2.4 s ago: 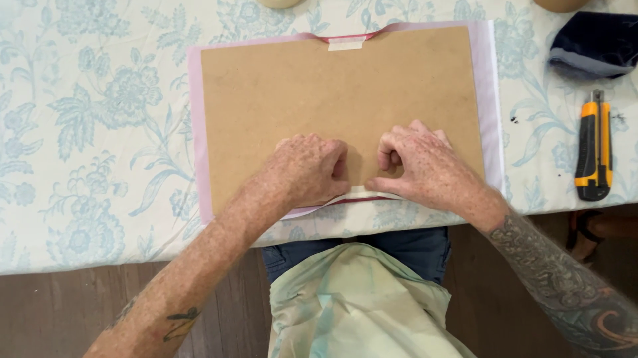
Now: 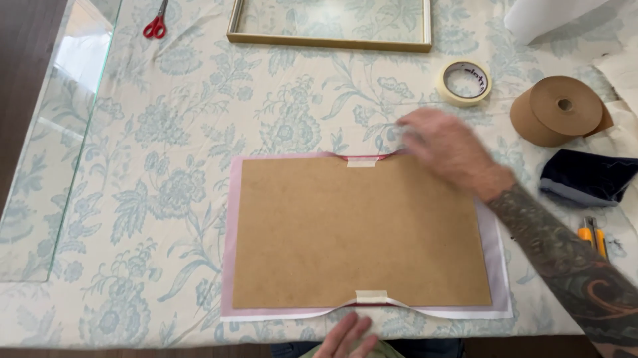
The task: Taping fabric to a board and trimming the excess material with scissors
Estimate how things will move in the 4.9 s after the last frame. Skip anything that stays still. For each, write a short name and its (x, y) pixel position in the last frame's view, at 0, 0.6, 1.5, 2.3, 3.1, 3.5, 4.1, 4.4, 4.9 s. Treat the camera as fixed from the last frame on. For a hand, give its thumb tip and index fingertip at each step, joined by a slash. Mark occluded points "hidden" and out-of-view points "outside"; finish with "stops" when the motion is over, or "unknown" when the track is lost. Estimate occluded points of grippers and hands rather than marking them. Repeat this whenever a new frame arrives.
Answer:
left hand: (324, 345)/(352, 317) (351, 334)/(344, 303) (302, 334)/(296, 307) (247, 267)/(227, 245) (261, 197)/(258, 168) (365, 315)/(371, 291) (363, 306)/(369, 294) (372, 355)/(360, 317) (230, 248)/(224, 249)
right hand: (405, 136)/(398, 124) (370, 152)/(370, 157) (368, 163)/(355, 157) (298, 166)/(299, 155) (485, 206)/(487, 174) (361, 162)/(359, 154) (344, 156)/(341, 146) (319, 162)/(325, 161) (497, 188)/(504, 179)

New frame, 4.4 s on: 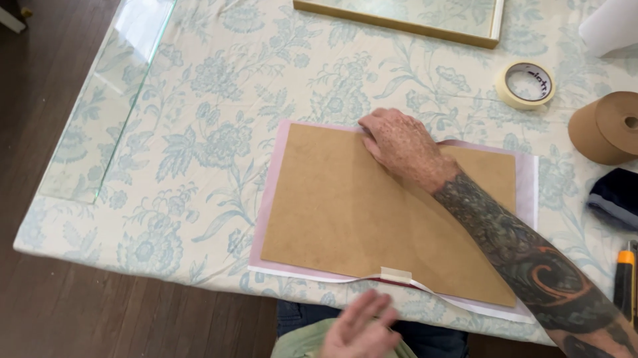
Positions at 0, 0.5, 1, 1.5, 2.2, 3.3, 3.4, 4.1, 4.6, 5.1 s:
brown board with pink fabric taped to it: (394, 209) (394, 209) (396, 210) (398, 211) (401, 211) (401, 170) (404, 170) (411, 173) stops
left hand: (381, 330)/(372, 295) (264, 201)/(256, 203) (267, 192)/(263, 191) (264, 179)/(264, 184) (270, 181)/(272, 165) (387, 275)/(389, 275) (391, 278)/(396, 277) (365, 307)/(367, 288) (323, 314)/(325, 286) (300, 264)/(307, 239)
right hand: (365, 136)/(370, 137) (542, 193)/(549, 188) (523, 229)/(533, 212) (514, 222)/(527, 220) (514, 218)/(517, 218) (407, 63)/(410, 59) (408, 62)/(412, 60) (487, 156)/(480, 146) (466, 331)/(471, 302) (506, 280)/(506, 259)

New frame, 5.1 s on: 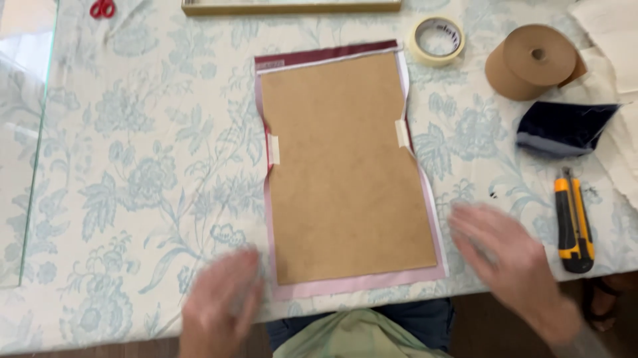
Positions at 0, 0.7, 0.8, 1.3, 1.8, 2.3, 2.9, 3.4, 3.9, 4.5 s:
left hand: (256, 285)/(255, 258) (274, 61)/(269, 50) (281, 65)/(266, 46) (284, 52)/(274, 42) (273, 80)/(276, 58) (333, 316)/(324, 287) (322, 324)/(314, 286) (331, 296)/(325, 259) (334, 293)/(337, 286) (336, 302)/(338, 289)
right hand: (456, 239)/(450, 219) (377, 34)/(379, 31) (373, 32)/(373, 25) (355, 32)/(357, 28) (383, 67)/(382, 65) (388, 307)/(381, 278) (411, 300)/(406, 274) (423, 116)/(421, 93) (345, 116)/(343, 75) (340, 112)/(343, 69)

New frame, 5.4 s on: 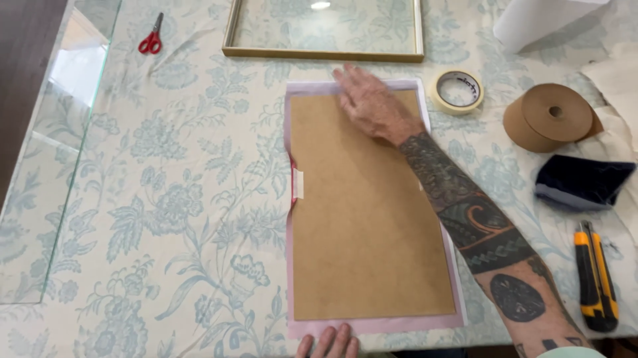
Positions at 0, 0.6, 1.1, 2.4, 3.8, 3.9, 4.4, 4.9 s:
right hand: (343, 97)/(337, 74) (411, 194)/(402, 171) (452, 348)/(447, 327) (432, 296)/(428, 260) (327, 164)/(334, 122) (328, 164)/(334, 121) (347, 190)/(348, 146) (355, 188)/(362, 142)

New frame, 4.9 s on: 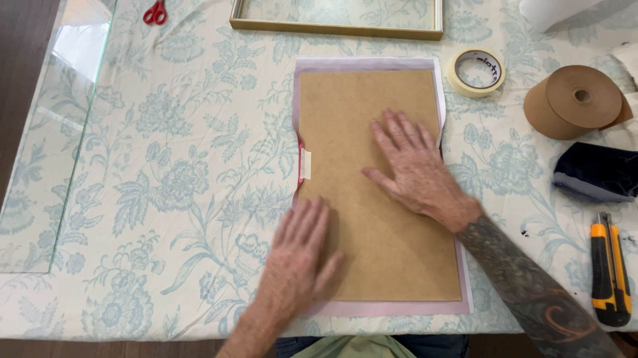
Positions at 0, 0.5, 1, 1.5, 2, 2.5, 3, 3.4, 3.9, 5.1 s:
roll of cream masking tape: (476, 73) (471, 71) (402, 163) (360, 292) (330, 295) (345, 294) (342, 328) (219, 263) (227, 267) (227, 267)
short strip of masking tape: hidden hidden hidden hidden (393, 305) (404, 306) (383, 318) outside outside (373, 324)
left hand: (342, 250)/(326, 203) (335, 174)/(328, 130) (396, 213)/(420, 171) (367, 339)/(380, 304) (365, 324)/(383, 286) (377, 308)/(378, 297) (375, 320)/(375, 318) (260, 263)/(260, 244) (330, 330)/(311, 301) (361, 325)/(356, 325)
right hand: (366, 170)/(375, 122) (456, 104)/(459, 67) (429, 205)/(421, 187) (400, 304)/(399, 282) (420, 301)/(416, 296) (400, 316)/(407, 271) (382, 320)/(390, 316) outside outside (399, 330)/(390, 324)

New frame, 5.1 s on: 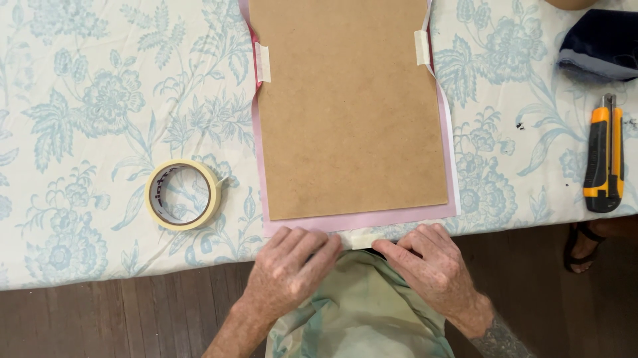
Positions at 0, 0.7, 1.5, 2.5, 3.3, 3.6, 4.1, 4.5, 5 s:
left hand: (343, 241)/(337, 241) (339, 222)/(337, 224) (338, 218)/(331, 222) (330, 220)/(328, 225) (325, 218)/(331, 220) (331, 221)/(327, 226) (344, 229)/(351, 223) (340, 230)/(353, 221) (343, 236)/(351, 222)
right hand: (385, 243)/(375, 238) (383, 242)/(375, 239) (383, 236)/(370, 233) (386, 231)/(368, 229) stops

